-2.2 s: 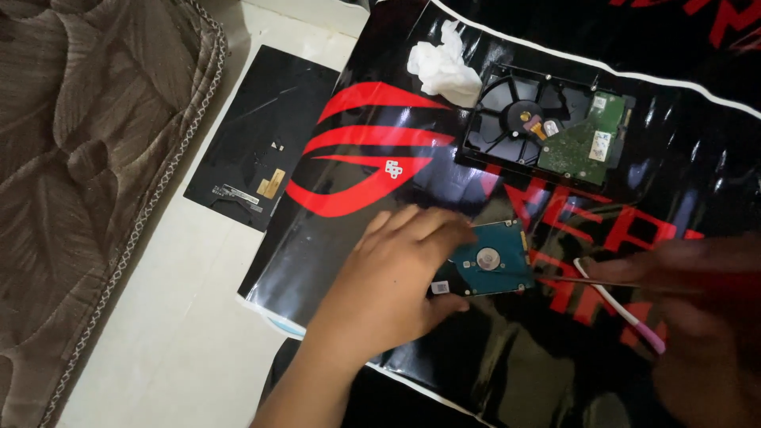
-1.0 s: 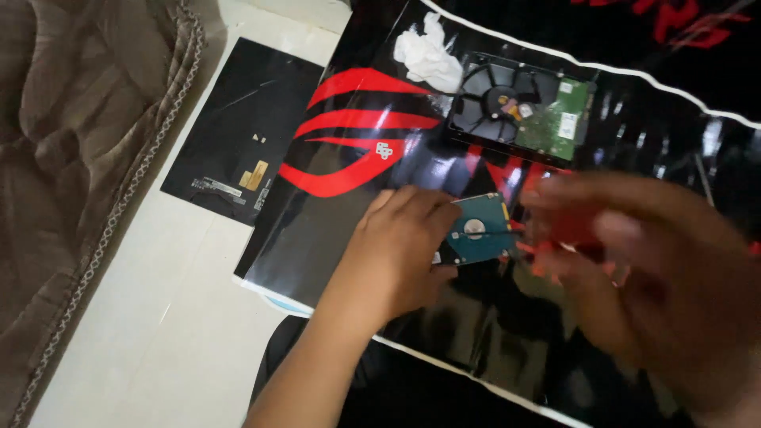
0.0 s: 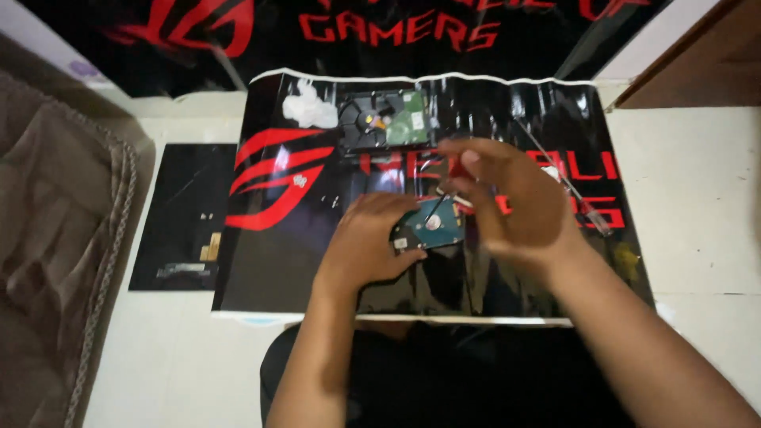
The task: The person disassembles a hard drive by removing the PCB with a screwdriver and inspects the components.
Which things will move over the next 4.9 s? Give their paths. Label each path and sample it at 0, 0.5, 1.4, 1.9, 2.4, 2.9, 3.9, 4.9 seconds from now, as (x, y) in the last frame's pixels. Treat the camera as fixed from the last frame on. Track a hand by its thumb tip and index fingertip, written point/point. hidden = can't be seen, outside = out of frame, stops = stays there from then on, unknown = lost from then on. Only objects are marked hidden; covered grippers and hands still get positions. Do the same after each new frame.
small hard drive with teal circuit board: (428, 225) (425, 230) (429, 251) (431, 240) (430, 240) (433, 239) (433, 242) (403, 226)
long red-handled screwdriver: (452, 185) (449, 193) (466, 238) (472, 208) (466, 206) (451, 203) (460, 219) hidden
left hand: (413, 254)/(419, 205) (422, 254)/(416, 213) (441, 277)/(422, 234) (437, 273)/(423, 226) (437, 270)/(423, 224) (435, 265)/(425, 222) (436, 272)/(428, 222) (403, 223)/(410, 203)
right hand: (462, 184)/(461, 164) (455, 176)/(478, 157) (460, 209)/(491, 205) (467, 200)/(483, 196) (450, 192)/(478, 184) (450, 200)/(462, 180) (461, 218)/(466, 184) (455, 216)/(460, 185)

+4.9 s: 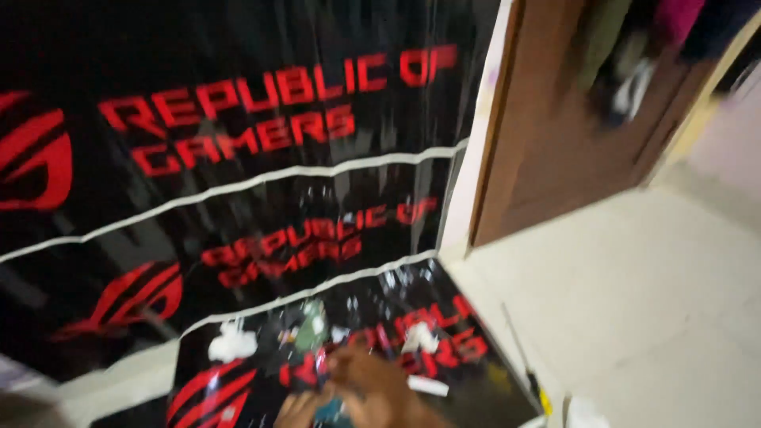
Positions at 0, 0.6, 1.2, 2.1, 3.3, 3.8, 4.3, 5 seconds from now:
long red-handled screwdriver: hidden (337, 387) (328, 392) (329, 404) (491, 399) (488, 409) (488, 412) outside
left hand: (331, 409)/(332, 389) outside/(332, 404) outside/(331, 406) outside/(331, 406) outside outside outside outside
right hand: (334, 389)/(332, 365) (340, 392)/(351, 389) (332, 385)/(335, 375) (338, 383)/(333, 382) (526, 395)/(526, 379) (522, 404)/(522, 391) (520, 408)/(522, 396) outside/(507, 416)

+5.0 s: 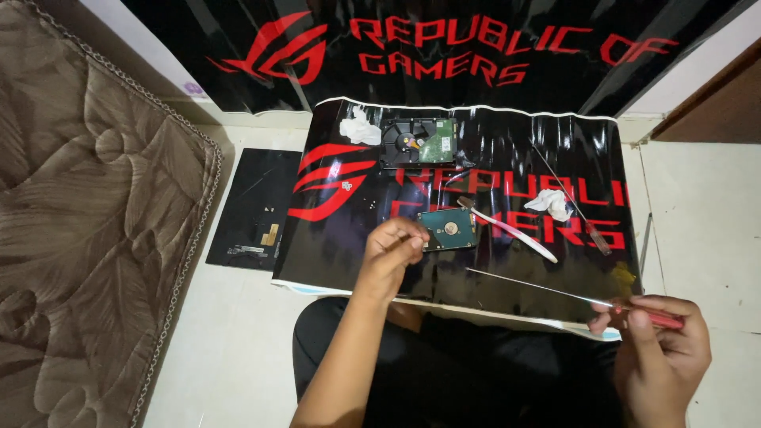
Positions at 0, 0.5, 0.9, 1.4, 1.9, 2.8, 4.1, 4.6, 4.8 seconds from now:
long red-handled screwdriver: (583, 298) (598, 297) (602, 297) (603, 299) (605, 300) (623, 295) (616, 296) stops
left hand: (417, 243)/(417, 236) (419, 256)/(418, 246) (441, 282)/(436, 271) (421, 277)/(407, 259) (400, 271)/(390, 260) (341, 236)/(355, 216) (367, 207)/(373, 200) stops
right hand: (636, 312)/(641, 301) (656, 311)/(664, 303) (659, 312)/(664, 305) (661, 317)/(671, 306) (657, 319)/(660, 301) (675, 316)/(680, 301) (673, 317)/(672, 301) stops

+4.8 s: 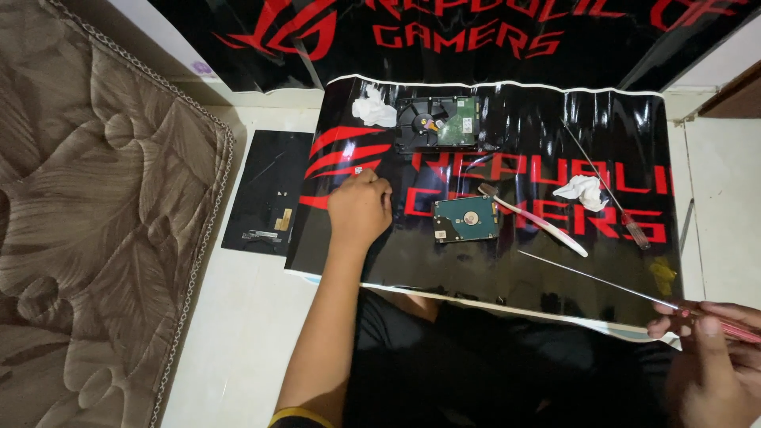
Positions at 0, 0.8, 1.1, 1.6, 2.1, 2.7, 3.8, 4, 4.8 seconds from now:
long red-handled screwdriver: (648, 298) (649, 298) (642, 300) (665, 324) (655, 340) (657, 338) (666, 342) (662, 341) (569, 253)
tiny screw: hidden hidden hidden (470, 223) (499, 254) (501, 260) (505, 264) (506, 268) hidden
left hand: (383, 195)/(384, 192) (379, 193)/(380, 191) (392, 205)/(390, 202) (456, 230)/(437, 209) (482, 255)/(470, 226) (489, 264)/(485, 241) (493, 267)/(499, 259) (492, 271)/(498, 262) (468, 238)/(473, 203)
right hand: (708, 321)/(713, 306) (710, 318)/(722, 311) (704, 321)/(714, 315) (755, 366)/(758, 334) outside (758, 391)/(757, 360) (737, 381)/(758, 361) (734, 383)/(754, 358) (597, 264)/(618, 256)

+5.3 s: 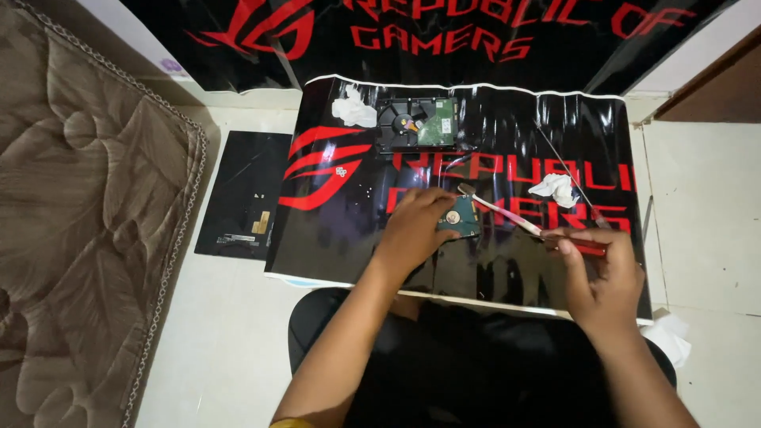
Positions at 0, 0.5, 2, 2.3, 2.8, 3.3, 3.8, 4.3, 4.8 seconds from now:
long red-handled screwdriver: (537, 235) (529, 229) (464, 182) (471, 181) (467, 174) (471, 174) (479, 165) (472, 172) (466, 174)
right hand: (562, 243)/(581, 237) (554, 239)/(572, 229) (467, 193)/(488, 190) (485, 197)/(470, 171) (478, 193)/(477, 172) (467, 186)/(487, 176) (477, 189)/(491, 168) (476, 185)/(488, 175) (480, 183)/(483, 173)

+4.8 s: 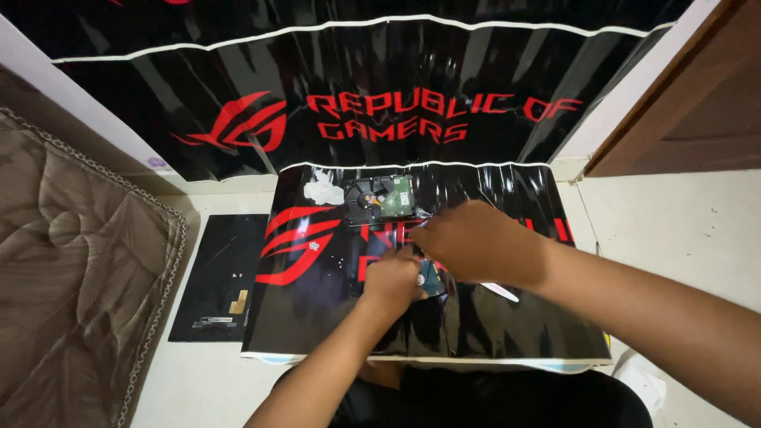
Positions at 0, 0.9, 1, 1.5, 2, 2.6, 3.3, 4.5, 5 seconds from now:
small hard drive with teal circuit board: (427, 279) (425, 275) (423, 274) (418, 278) (410, 287) (410, 287) (410, 287) (425, 283) (423, 282)
long red-handled screwdriver: (416, 246) (427, 236) (456, 230) (499, 228) (478, 249) (476, 240) stops
pink and white toothbrush: (490, 287) (490, 287) (490, 287) (490, 287) (490, 287) (490, 287) (490, 287) (457, 247) (447, 256)
left hand: (419, 298)/(411, 273) (422, 292)/(416, 272) (422, 291)/(417, 269) (410, 292)/(413, 261) (390, 322)/(386, 306) (366, 416)/(396, 323) (414, 317)/(410, 293) (423, 284)/(399, 265) (406, 282)/(410, 267)
right hand: (432, 252)/(433, 243) (447, 247)/(451, 240) (479, 250)/(472, 241) (510, 236)/(512, 220) (495, 285)/(504, 269) (426, 365)/(433, 358) (484, 375)/(488, 376) (488, 282)/(485, 266) (487, 284)/(469, 266)

